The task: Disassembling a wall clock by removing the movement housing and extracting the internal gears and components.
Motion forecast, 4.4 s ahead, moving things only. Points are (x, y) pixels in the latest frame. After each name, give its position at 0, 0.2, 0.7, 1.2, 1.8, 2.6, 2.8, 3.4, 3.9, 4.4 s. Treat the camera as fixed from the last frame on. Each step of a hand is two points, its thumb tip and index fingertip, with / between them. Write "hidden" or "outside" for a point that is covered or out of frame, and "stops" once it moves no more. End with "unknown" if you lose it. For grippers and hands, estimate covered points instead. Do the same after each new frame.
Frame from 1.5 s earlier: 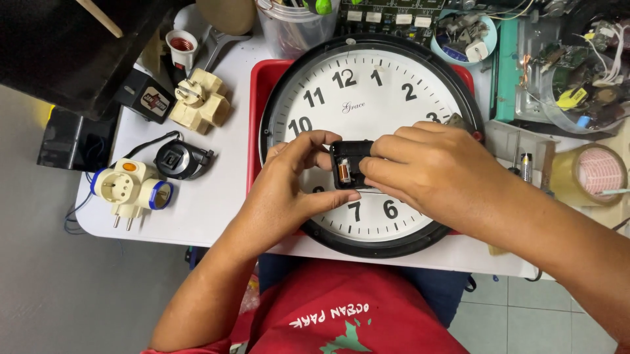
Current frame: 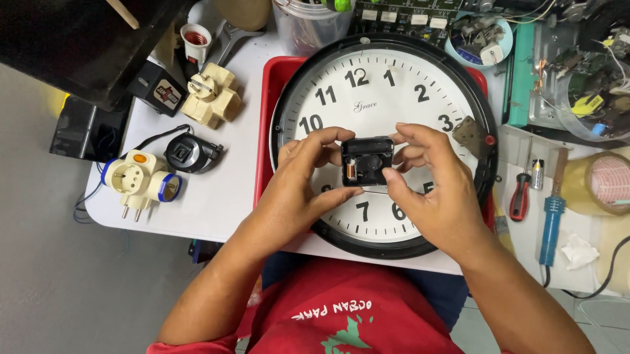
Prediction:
black clock movement housing: (367, 161) (373, 165) (370, 163) (371, 164) (373, 165) (374, 168) (378, 171) (389, 179) (377, 181) (359, 166)
left hand: (361, 193)/(350, 140) (366, 197)/(356, 144) (364, 198)/(353, 144) (366, 199)/(354, 143) (367, 202)/(355, 140) (365, 200)/(357, 150) (370, 204)/(359, 152) (375, 195)/(370, 170) (372, 214)/(358, 162) (356, 197)/(345, 147)
right hand: (390, 174)/(401, 128) (384, 165)/(385, 132) (374, 167)/(377, 140) (383, 158)/(375, 143) (382, 157)/(378, 146) (417, 167)/(398, 142) (416, 184)/(394, 157) (410, 194)/(383, 172) (397, 206)/(378, 171) (393, 194)/(396, 150)

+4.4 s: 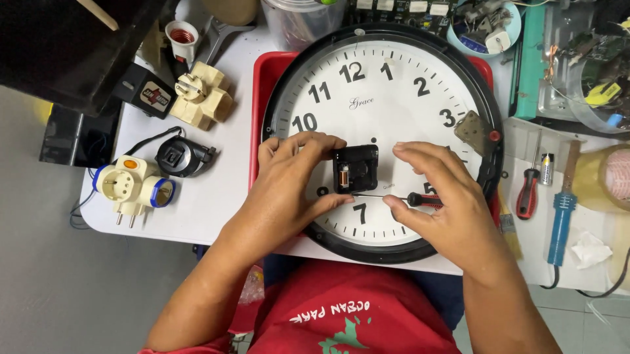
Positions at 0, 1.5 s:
left hand: (352, 201)/(340, 149) (349, 187)/(338, 135)
right hand: (391, 197)/(394, 151) (391, 188)/(395, 177)

